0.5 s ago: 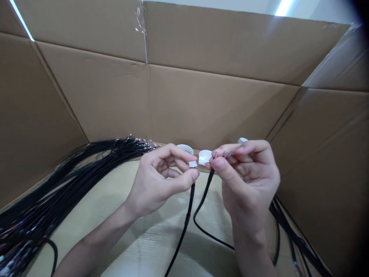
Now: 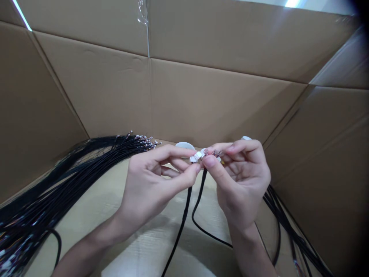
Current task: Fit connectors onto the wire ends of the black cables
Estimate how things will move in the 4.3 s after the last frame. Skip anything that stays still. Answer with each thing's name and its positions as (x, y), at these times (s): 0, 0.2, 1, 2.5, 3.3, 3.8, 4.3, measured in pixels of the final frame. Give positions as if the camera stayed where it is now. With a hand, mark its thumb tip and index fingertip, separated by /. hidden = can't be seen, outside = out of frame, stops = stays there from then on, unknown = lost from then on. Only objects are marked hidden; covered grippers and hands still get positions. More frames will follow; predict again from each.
black cable with finished white connector: (181, 229) (177, 226) (168, 221) (169, 214) stops
black cable with loose colored wire ends: (193, 213) (190, 212) (187, 212) (191, 208) stops
left hand: (204, 165)/(203, 157) (203, 164)/(200, 156) (194, 154)/(187, 154) (178, 153)/(188, 150) (180, 155)/(183, 156) (184, 158)/(185, 158) (183, 154)/(183, 154)
right hand: (204, 156)/(230, 155) (204, 153)/(225, 153) (189, 159)/(215, 152) (174, 170)/(182, 164) (182, 158)/(182, 156) (182, 157)/(187, 157) (189, 149)/(183, 154)

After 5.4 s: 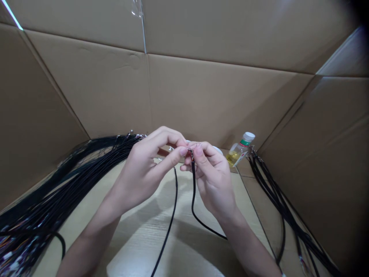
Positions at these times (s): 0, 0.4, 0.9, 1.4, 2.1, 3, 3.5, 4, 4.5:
black cable with loose colored wire ends: (193, 208) (195, 207) (196, 204) (199, 201) (199, 204) (198, 208) (204, 199) (204, 199) (208, 190)
left hand: (190, 148)/(187, 155) (190, 149)/(192, 154) (191, 153)/(193, 155) (191, 149)/(191, 152) (192, 153)/(194, 158) (201, 158)/(200, 174) (205, 158)/(205, 173) (205, 159)/(197, 174) (203, 157)/(198, 170)
right hand: (195, 145)/(188, 152) (198, 145)/(192, 154) (195, 148)/(194, 155) (190, 152)/(196, 154) (195, 154)/(207, 140) (202, 163)/(233, 149) (211, 170)/(247, 141) (216, 167)/(238, 145) (211, 164)/(219, 162)

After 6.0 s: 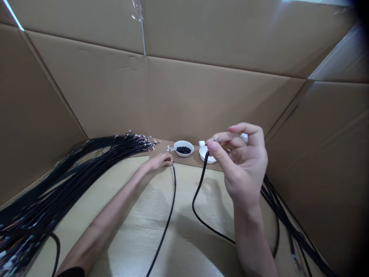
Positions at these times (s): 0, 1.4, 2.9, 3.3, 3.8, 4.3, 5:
black cable with finished white connector: (169, 220) (173, 214) (166, 219) stops
black cable with loose colored wire ends: (193, 204) (186, 209) (188, 206) (187, 207) (187, 207) (189, 205) (195, 195)
left hand: (178, 162)/(176, 162) (185, 144)/(191, 155) (193, 155)/(197, 150) (190, 151)/(188, 142) (186, 150)/(189, 148) (182, 146)/(188, 149) (185, 149)/(188, 153)
right hand: (209, 142)/(231, 132) (191, 171)/(204, 155) (185, 169)/(204, 149) (186, 161)/(208, 148) (189, 151)/(202, 146) (191, 146)/(193, 137) (192, 152)/(193, 158)

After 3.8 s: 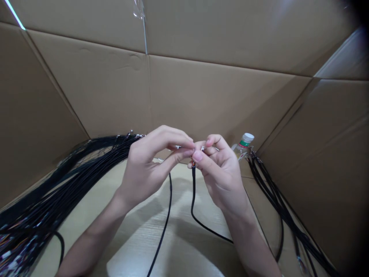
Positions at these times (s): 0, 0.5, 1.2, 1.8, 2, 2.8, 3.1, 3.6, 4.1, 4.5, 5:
black cable with loose colored wire ends: (192, 210) (193, 207) (200, 197) (200, 200) (200, 199) (195, 199) (197, 196) (204, 199) (197, 210) (198, 208) (199, 208)
left hand: (190, 151)/(194, 149) (185, 146)/(192, 150) (188, 150)/(192, 153) (192, 152)/(194, 153) (190, 154)/(190, 158) (190, 155)/(188, 161) (191, 155)/(190, 160) (189, 144)/(190, 140) (199, 162)/(189, 149) (201, 168)/(189, 152) (204, 173)/(194, 154)
right hand: (194, 152)/(207, 147) (195, 147)/(197, 138) (196, 153)/(197, 159) (201, 150)/(201, 159) (198, 152)/(199, 162) (190, 153)/(192, 161) (192, 156)/(195, 162) (198, 155)/(203, 161) (200, 164)/(206, 170) (207, 172)/(208, 176) (209, 176)/(208, 186)

